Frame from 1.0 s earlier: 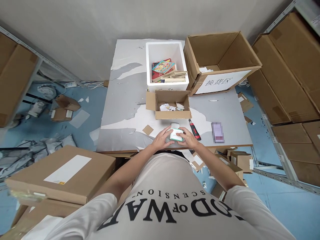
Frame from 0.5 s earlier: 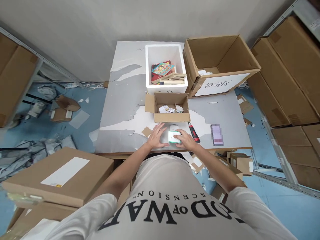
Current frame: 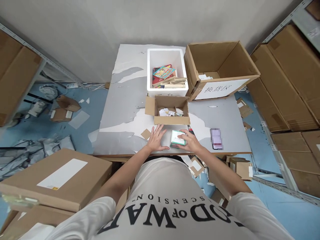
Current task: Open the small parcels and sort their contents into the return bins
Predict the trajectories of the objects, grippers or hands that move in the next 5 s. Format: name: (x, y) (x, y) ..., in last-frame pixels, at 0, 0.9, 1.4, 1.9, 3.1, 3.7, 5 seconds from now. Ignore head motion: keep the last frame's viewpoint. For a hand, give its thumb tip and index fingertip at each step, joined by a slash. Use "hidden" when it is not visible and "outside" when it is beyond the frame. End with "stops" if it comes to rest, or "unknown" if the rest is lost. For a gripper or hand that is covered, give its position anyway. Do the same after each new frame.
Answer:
small green and white product box: (178, 138) (228, 67) (216, 78) (221, 77) stops
small open cardboard box: (170, 111) (170, 111) (170, 111) (170, 111) (169, 115) (169, 126) (171, 136)
right hand: (177, 145)/(178, 138) (226, 67)/(238, 62) (222, 67)/(220, 77) (223, 71)/(226, 74) (183, 124)/(181, 122) (185, 131)/(184, 132) (190, 134)/(188, 136)

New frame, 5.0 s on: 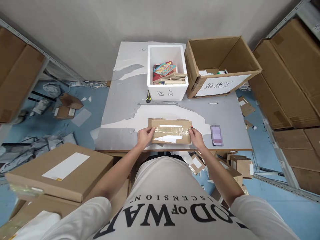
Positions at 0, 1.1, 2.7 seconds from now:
left hand: (155, 129)/(154, 130) (159, 137)/(151, 133) (162, 144)/(162, 138)
right hand: (190, 130)/(188, 132) (190, 136)/(193, 130) (201, 133)/(188, 132)

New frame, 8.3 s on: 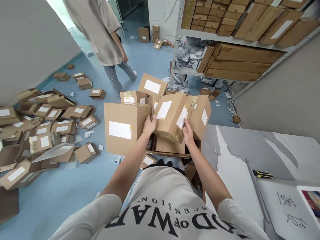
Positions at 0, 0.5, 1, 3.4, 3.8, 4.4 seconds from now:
taped cardboard parcel with white labels: (170, 116) (172, 119) (176, 126) (252, 216) stops
left hand: (155, 115)/(151, 115) (151, 120)/(155, 115) (155, 126)/(159, 118) (240, 196)/(248, 193) (240, 194)/(247, 189) (271, 201)/(268, 200)
right hand: (184, 128)/(184, 118) (192, 130)/(191, 119) (198, 141)/(188, 129) outside/(261, 236) outside outside

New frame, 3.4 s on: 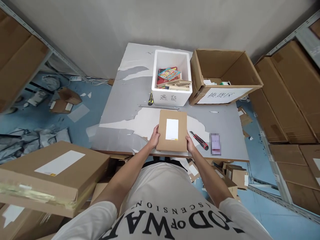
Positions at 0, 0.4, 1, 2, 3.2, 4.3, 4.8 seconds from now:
left hand: (160, 134)/(159, 124) (159, 132)/(158, 122) (163, 111)/(164, 111) (149, 138)/(147, 135) (153, 141)/(153, 140) (152, 132)/(152, 130) (156, 144)/(155, 139)
right hand: (185, 137)/(181, 129) (187, 136)/(188, 130) (190, 152)/(187, 150) (189, 124)/(185, 120) (185, 145)/(184, 139) (195, 134)/(190, 138) (186, 148)/(185, 144)

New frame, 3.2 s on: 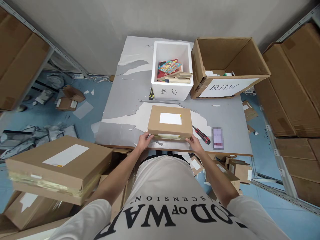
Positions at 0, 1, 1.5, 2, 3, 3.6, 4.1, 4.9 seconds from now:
left hand: (154, 135)/(154, 135) (152, 127)/(152, 124) (156, 138)/(156, 133) (155, 125)/(154, 125) (154, 139)/(154, 132) (153, 131)/(154, 131) (154, 122)/(153, 128) (155, 140)/(155, 135)
right hand: (186, 139)/(185, 133) (196, 128)/(191, 132) (187, 142)/(187, 138) (192, 129)/(192, 135) (190, 141)/(190, 133) (193, 132)/(191, 134) (191, 123)/(191, 130) (187, 140)/(188, 132)

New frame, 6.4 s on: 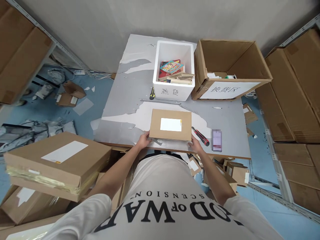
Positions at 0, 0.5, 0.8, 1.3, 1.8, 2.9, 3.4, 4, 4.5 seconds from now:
red and black utility knife: (201, 137) (201, 137) (201, 137) (201, 137) (198, 132) (152, 120) (139, 117) (165, 114) (159, 118)
left hand: (155, 137)/(155, 132) (156, 134)/(155, 133) (153, 123)/(152, 126) (157, 127)/(154, 125) (167, 139)/(169, 131) (168, 142)/(167, 132) stops
right hand: (188, 141)/(188, 133) (188, 138)/(187, 137) (191, 130)/(192, 136) (188, 130)/(189, 135) (201, 130)/(200, 131) (170, 126)/(160, 121) (170, 127)/(158, 123) (181, 124)/(169, 120) (172, 125)/(161, 123)

